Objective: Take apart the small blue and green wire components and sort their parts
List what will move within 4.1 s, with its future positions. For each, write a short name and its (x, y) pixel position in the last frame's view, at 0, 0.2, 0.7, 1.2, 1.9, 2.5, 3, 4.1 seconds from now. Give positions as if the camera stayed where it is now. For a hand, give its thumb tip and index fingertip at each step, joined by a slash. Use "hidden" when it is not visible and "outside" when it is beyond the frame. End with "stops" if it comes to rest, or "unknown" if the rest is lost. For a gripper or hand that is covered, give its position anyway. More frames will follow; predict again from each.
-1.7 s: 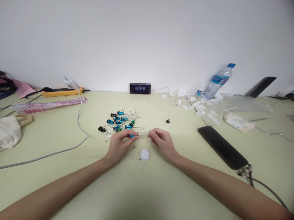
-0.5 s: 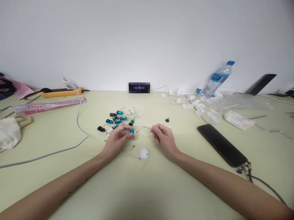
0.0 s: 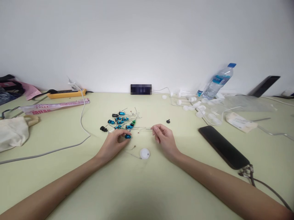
blue metal cylinder: (129, 127) (129, 127) (130, 127) (129, 115) (141, 134) (142, 135) (143, 137) (141, 144)
small silver hex key: (149, 128) (149, 129) (149, 129) (150, 129) (150, 132) (150, 134) (149, 136) (148, 137)
left hand: (129, 138)/(131, 136) (130, 138)/(131, 136) (128, 127)/(131, 127) (130, 120)/(131, 118) (147, 140)/(147, 133) (147, 140)/(147, 135) (149, 143)/(149, 137) (147, 137)/(146, 146)
right hand: (155, 126)/(153, 131) (155, 126)/(152, 131) (155, 127)/(152, 131) (156, 127)/(152, 128) (157, 130)/(153, 128) (155, 131)/(151, 130) (155, 131)/(151, 130) (154, 136)/(150, 134)

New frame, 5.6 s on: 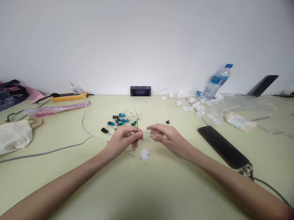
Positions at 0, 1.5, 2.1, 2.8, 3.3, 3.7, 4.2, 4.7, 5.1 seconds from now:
blue metal cylinder: hidden hidden (135, 135) (137, 143) (135, 147) (133, 143) (132, 139) (130, 135) (137, 131)
small silver hex key: (147, 135) (147, 136) (146, 133) (147, 136) (151, 126) (150, 130) (147, 135) (148, 135) hidden
thin bent metal wire: (137, 123) (143, 143) (140, 135) (137, 127) (142, 134) (148, 141) (138, 129) (143, 143) (143, 143)
left hand: (143, 134)/(143, 141) (142, 138)/(144, 140) (142, 135)/(142, 139) (144, 137)/(142, 144) (145, 142)/(142, 149) (147, 150)/(147, 154) (141, 131)/(137, 142) (136, 127)/(136, 135) (140, 132)/(142, 130)
right hand: (153, 132)/(147, 135) (151, 131)/(151, 148) (151, 131)/(151, 145) (155, 133)/(147, 136) (157, 125)/(155, 130) (155, 128)/(154, 133) (152, 133)/(150, 137) (152, 135)/(152, 137) (151, 133)/(147, 141)

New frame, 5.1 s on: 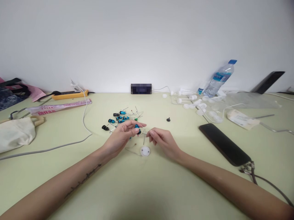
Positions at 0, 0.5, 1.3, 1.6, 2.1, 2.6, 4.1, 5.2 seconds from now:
blue metal cylinder: (137, 128) (144, 138) (144, 136) (144, 136) (144, 135) (143, 134) (145, 134) (144, 138)
small black cap: (139, 132) (142, 133) (148, 136) (148, 135) (149, 134) (148, 133) hidden hidden
left hand: (141, 129)/(142, 127) (144, 140)/(145, 139) (146, 140)/(144, 137) (145, 140)/(144, 138) (145, 139)/(143, 137) (145, 138)/(143, 136) (146, 133)/(143, 137) (145, 131)/(142, 147)
right hand: (152, 130)/(148, 138) (148, 133)/(150, 145) (149, 132)/(152, 139) (148, 137)/(148, 136) (150, 134)/(149, 134) (148, 138)/(148, 129) (150, 133)/(148, 139) (153, 140)/(150, 142)

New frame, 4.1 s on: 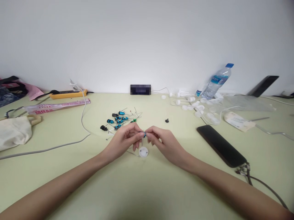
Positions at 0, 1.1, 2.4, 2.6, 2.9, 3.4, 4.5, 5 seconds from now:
blue metal cylinder: hidden hidden hidden hidden hidden (128, 139) (132, 133) (162, 122)
blue metal cylinder: (144, 134) (143, 138) (143, 142) (144, 139) (141, 138) (143, 128) (145, 129) (166, 119)
left hand: (144, 133)/(142, 137) (143, 132)/(140, 147) (145, 134)/(144, 152) (149, 141)/(147, 137) (144, 133)/(143, 140) (140, 128)/(142, 131) (134, 135)/(134, 133) (160, 122)/(164, 120)
right hand: (148, 134)/(146, 140) (152, 141)/(149, 143) (152, 143)/(149, 144) (152, 141)/(150, 142) (157, 131)/(154, 135) (161, 125)/(162, 126) (144, 130)/(143, 129) (165, 121)/(162, 122)

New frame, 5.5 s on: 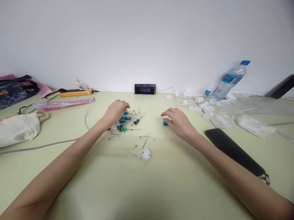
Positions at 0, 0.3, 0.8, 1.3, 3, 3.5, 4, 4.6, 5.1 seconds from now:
blue wire component with black cap: (125, 112) (125, 110) (124, 105) (151, 135) (155, 134) (155, 135) (154, 135) (161, 125) (163, 124)
long white cable: (87, 128) (87, 128) (87, 128) (87, 128) hidden (75, 132) (78, 128) (73, 117) (73, 117)
left hand: (128, 110)/(132, 111) (124, 113)/(127, 116) (128, 106)/(128, 106) (154, 137)/(152, 133) unknown
right hand: (166, 118)/(161, 117) (156, 127)/(151, 128) (156, 129)/(150, 130) (155, 130)/(149, 142) (157, 126)/(158, 138) (156, 126)/(157, 138) (155, 127)/(156, 139) (165, 121)/(162, 130) (166, 120)/(164, 129)

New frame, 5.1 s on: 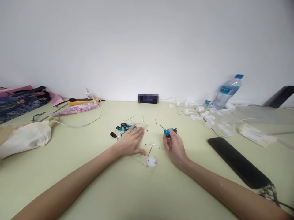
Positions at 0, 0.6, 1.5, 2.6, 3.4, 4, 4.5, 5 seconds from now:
blue metal cylinder: (169, 131) (169, 131) (169, 131) (169, 131) (169, 131) (163, 131) stops
blue metal cylinder: (172, 131) (172, 131) (172, 131) (172, 131) (166, 129) stops
blue wire component with black cap: (167, 132) (160, 142) (152, 142) (150, 140) stops
left hand: (146, 155)/(146, 132) (150, 151)/(148, 139) (148, 142)/(149, 142) (146, 139)/(147, 141) stops
right hand: (170, 129)/(168, 137) (163, 133)/(164, 148) (157, 138)/(154, 145) (158, 137)/(153, 140) (169, 129)/(165, 129) (165, 130)/(161, 130) (155, 135)/(156, 146) (153, 143)/(154, 139)

